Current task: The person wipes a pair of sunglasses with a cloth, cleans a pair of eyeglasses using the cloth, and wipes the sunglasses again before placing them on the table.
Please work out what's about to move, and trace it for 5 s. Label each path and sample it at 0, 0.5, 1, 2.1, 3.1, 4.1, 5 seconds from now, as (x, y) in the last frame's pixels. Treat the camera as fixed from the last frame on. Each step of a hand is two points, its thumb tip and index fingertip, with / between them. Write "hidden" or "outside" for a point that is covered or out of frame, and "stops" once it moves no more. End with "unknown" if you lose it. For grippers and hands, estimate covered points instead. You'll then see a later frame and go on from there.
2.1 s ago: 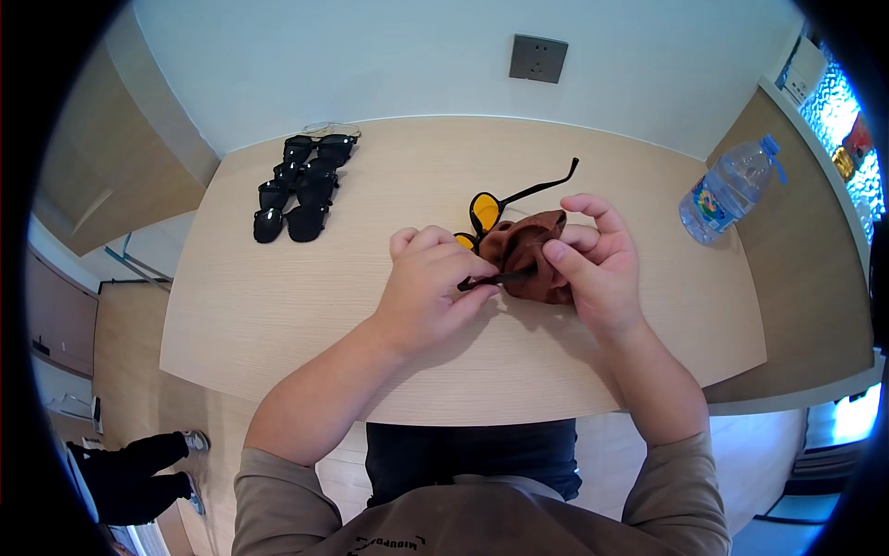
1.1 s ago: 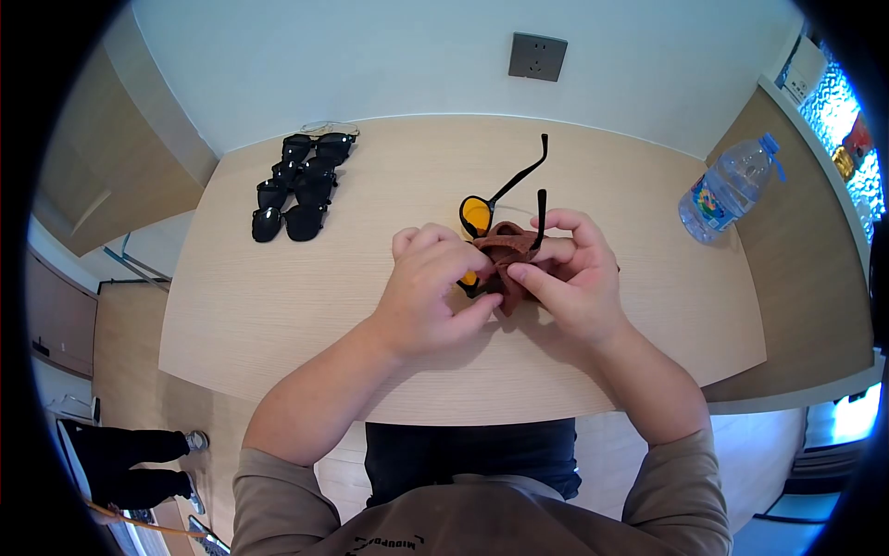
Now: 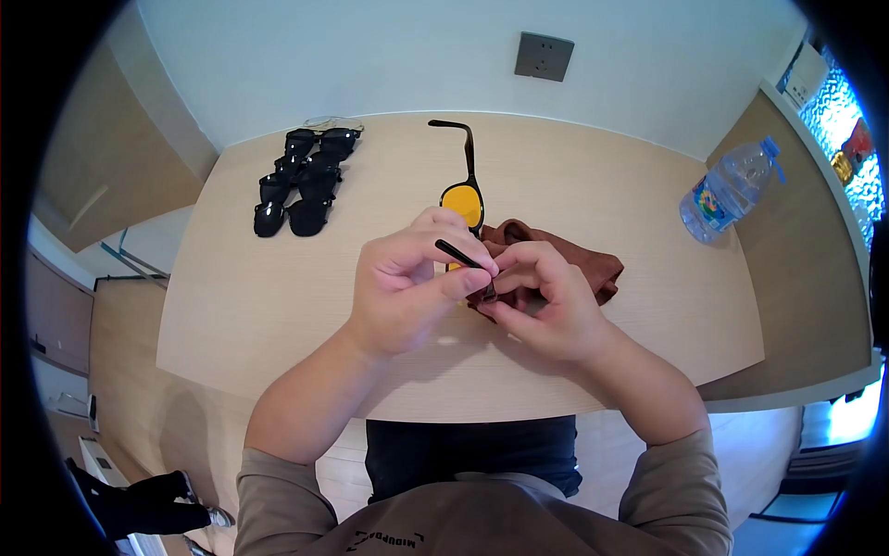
black-framed sunglasses with yellow lenses: (467, 242) (466, 236) (471, 244) (481, 227) (498, 216) (549, 207) (514, 225)
brown cleaning cloth: (549, 261) (547, 260) (546, 261) (552, 261) (531, 281) (535, 270) (534, 297)
left hand: (483, 285)/(485, 274) (477, 285)/(479, 275) (490, 297)/(490, 283) (459, 275)/(458, 255) (495, 354)/(513, 350) (473, 277)/(472, 238) (486, 278)/(495, 268)
right hand: (491, 306)/(498, 264) (494, 306)/(497, 266) (499, 313)/(513, 263) (500, 300)/(510, 262) (522, 251)/(517, 244) (536, 245)/(557, 218) (534, 257)/(542, 241)

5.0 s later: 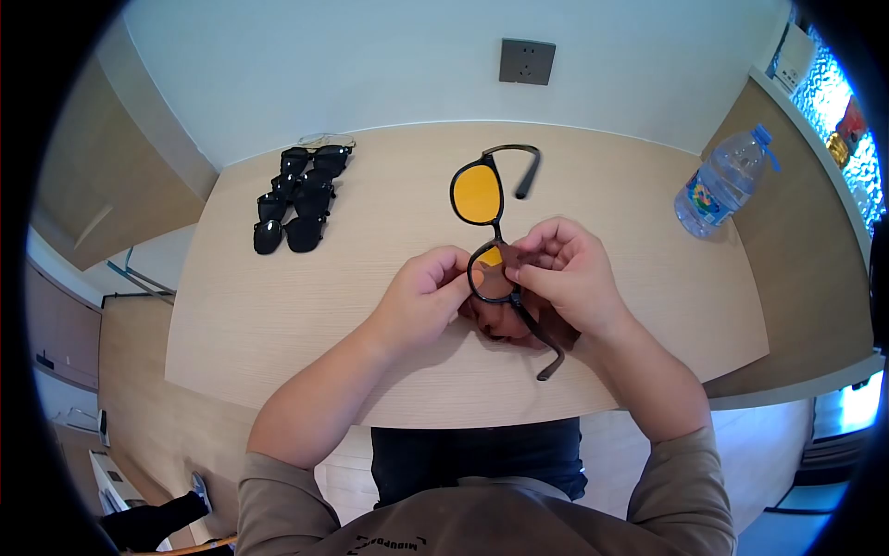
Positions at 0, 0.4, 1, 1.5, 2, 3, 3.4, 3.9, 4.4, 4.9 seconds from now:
black-framed sunglasses with yellow lenses: (497, 234) (476, 252) (458, 271) (457, 273) (455, 269) (464, 267) (466, 269) (470, 271) (460, 264) (465, 270)
brown cleaning cloth: (520, 303) (505, 307) (498, 310) (496, 311) (493, 306) (496, 306) (499, 305) (499, 308) (515, 307) (503, 312)
left hand: (473, 287)/(482, 277) (454, 254)/(462, 239) (463, 263)/(460, 257) (463, 263)/(465, 264) (459, 264)/(458, 260) (467, 258)/(469, 252) (472, 261)/(473, 256) (480, 265)/(477, 256) (465, 256)/(464, 244) (469, 265)/(462, 238)
right hand: (517, 264)/(525, 247) (504, 280)/(505, 270) (489, 296)/(485, 280) (474, 339)/(464, 328) (490, 339)/(477, 327) (483, 317)/(480, 302) (486, 309)/(479, 298) (488, 312)/(485, 306) (513, 271)/(509, 276) (493, 271)/(475, 273)

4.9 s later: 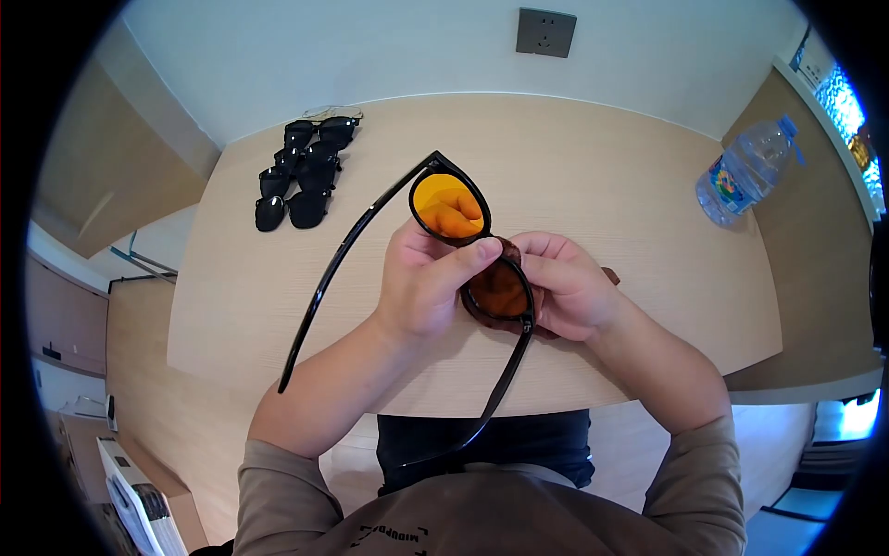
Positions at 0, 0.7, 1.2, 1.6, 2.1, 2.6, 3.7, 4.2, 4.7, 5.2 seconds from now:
black-framed sunglasses with yellow lenses: (482, 249) (498, 271) (490, 260) (478, 252) (475, 254) (482, 260) (479, 261) (473, 252) (491, 276) (487, 275)
brown cleaning cloth: (521, 296) (524, 305) (518, 305) (513, 314) (514, 319) (514, 315) (514, 317) (538, 286) (525, 298) (517, 293)
left hand: (486, 243)/(478, 213) (507, 265)/(499, 222) (496, 255)/(490, 220) (481, 248)/(481, 219) (481, 248)/(473, 213) (487, 249)/(483, 221) (487, 252)/(481, 226) (482, 245)/(479, 226) (495, 268)/(486, 265) (490, 275)/(492, 259)
right hand: (511, 250)/(492, 252) (503, 268)/(480, 270) (511, 262)/(488, 261) (498, 292)/(481, 303) (495, 293)/(474, 305) (509, 274)/(483, 284) (505, 282)/(484, 296) (549, 227)/(540, 226) (498, 254)/(498, 246) (498, 257)/(496, 237)

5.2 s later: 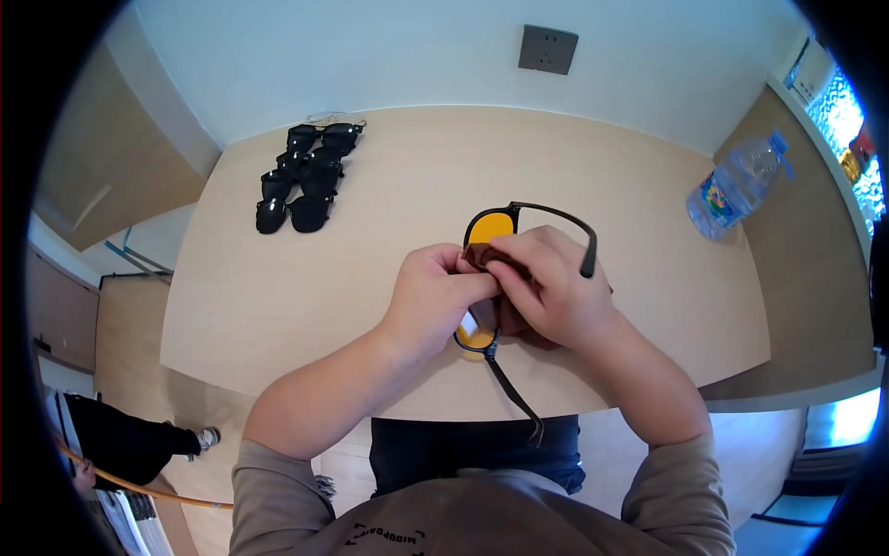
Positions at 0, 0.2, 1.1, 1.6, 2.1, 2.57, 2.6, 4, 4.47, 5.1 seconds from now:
black-framed sunglasses with yellow lenses: (488, 284) (488, 281) (487, 274) (499, 289) (489, 285) (490, 282) (490, 281) (499, 287) (504, 298) (503, 296)
brown cleaning cloth: (518, 300) (524, 297) (551, 298) (533, 295) (525, 296) (520, 282) (521, 282) (550, 293) (553, 285) (555, 285)
left hand: (491, 283)/(492, 268) (491, 282)/(492, 266) (491, 272)/(487, 259) (507, 285)/(492, 287) (499, 285)/(503, 266) (496, 283)/(490, 270) (496, 282)/(489, 269) (511, 283)/(497, 275) (509, 298)/(515, 278) (509, 297)/(514, 277)
right hand: (501, 266)/(499, 247) (513, 271)/(511, 244) (547, 252)/(537, 251) (519, 252)/(523, 247) (517, 279)/(487, 250) (530, 266)/(506, 223) (531, 266)/(508, 222) (556, 241)/(513, 241) (558, 227)/(513, 224) (571, 225)/(521, 217)

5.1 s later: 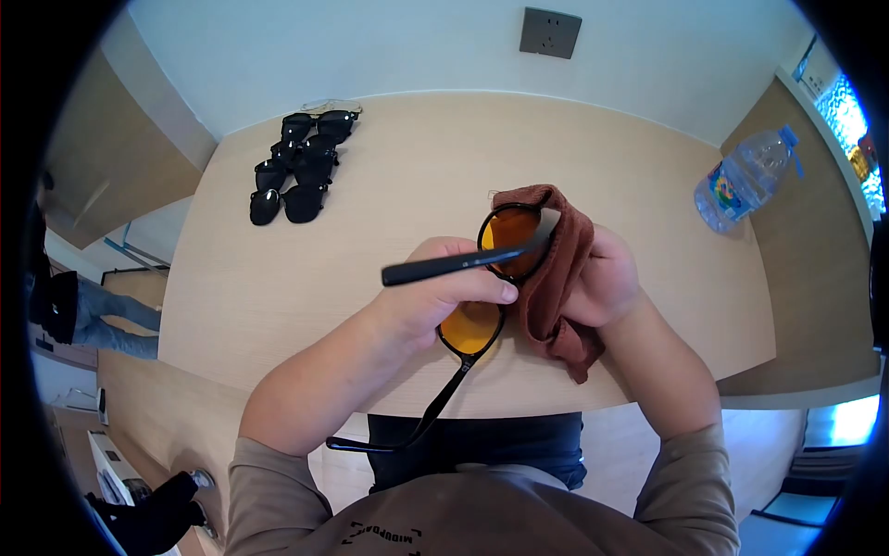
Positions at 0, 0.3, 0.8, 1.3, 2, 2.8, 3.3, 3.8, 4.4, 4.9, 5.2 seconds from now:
black-framed sunglasses with yellow lenses: (501, 289) (497, 290) (494, 287) (496, 288) (492, 286) (488, 279) (498, 292) (491, 274) (495, 282) stops
brown cleaning cloth: (557, 278) (559, 292) (550, 314) (559, 299) (549, 314) (562, 306) (565, 303) (561, 271) (556, 268) (579, 271) (547, 283)
left hand: (508, 290)/(513, 269) (506, 292)/(513, 272) (501, 292)/(514, 267) (509, 289)/(508, 271) (498, 289)/(514, 259) (496, 280)/(498, 262) (508, 295)/(510, 277) (498, 275)/(499, 263) stops
right hand: (574, 214)/(521, 204) (571, 231)/(505, 219) (546, 253)/(498, 252) (574, 237)/(513, 221) (544, 256)/(497, 253) (571, 233)/(514, 233) (569, 237)/(518, 231) (566, 198)/(542, 191) (556, 207)/(552, 189) (607, 182)/(626, 199) (537, 243)/(541, 235)

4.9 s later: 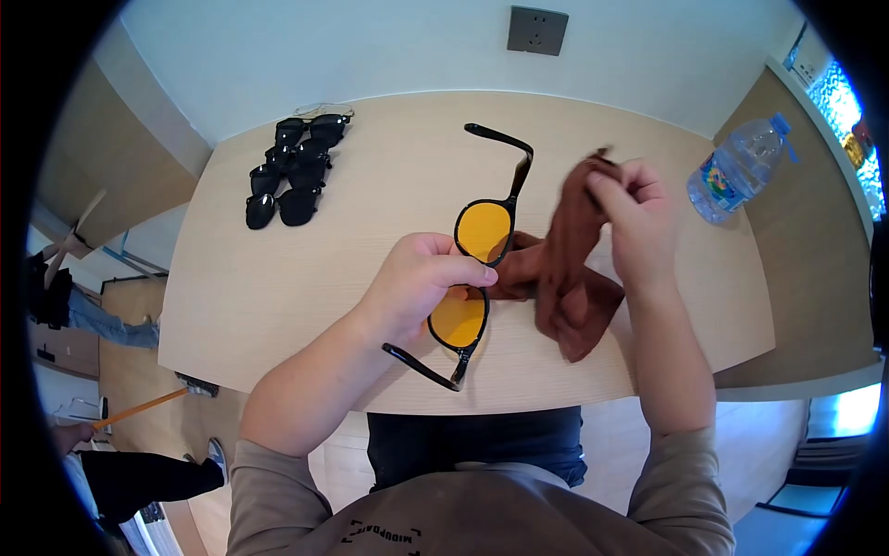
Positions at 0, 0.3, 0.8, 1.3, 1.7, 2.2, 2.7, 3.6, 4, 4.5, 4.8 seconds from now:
black-framed sunglasses with yellow lenses: (483, 275) (484, 277) (483, 288) (478, 285) (467, 278) (464, 278) (466, 278) (468, 267) (464, 263) (457, 250) (475, 235)
brown cleaning cloth: (568, 264) (536, 276) (537, 282) (534, 278) (546, 272) (545, 282) (558, 303) (610, 228) stops
left hand: (489, 274)/(489, 261) (488, 276)/(491, 262) (491, 291)/(488, 281) (486, 290)/(469, 287) (470, 279)/(451, 280) (471, 280)/(454, 279) (471, 283)/(458, 281) (477, 266)/(461, 267) (477, 260)/(464, 260) (465, 238)/(466, 235) (442, 239)/(469, 231)
right hand: (595, 176)/(613, 191) (525, 238)/(529, 230) (527, 235)/(540, 189) (536, 234)/(569, 185) (569, 250)/(616, 214) (568, 273)/(624, 244) (589, 291)/(660, 258) (543, 251)/(510, 207) (504, 317)/(461, 295) (484, 334)/(453, 271) (507, 316)/(469, 258)

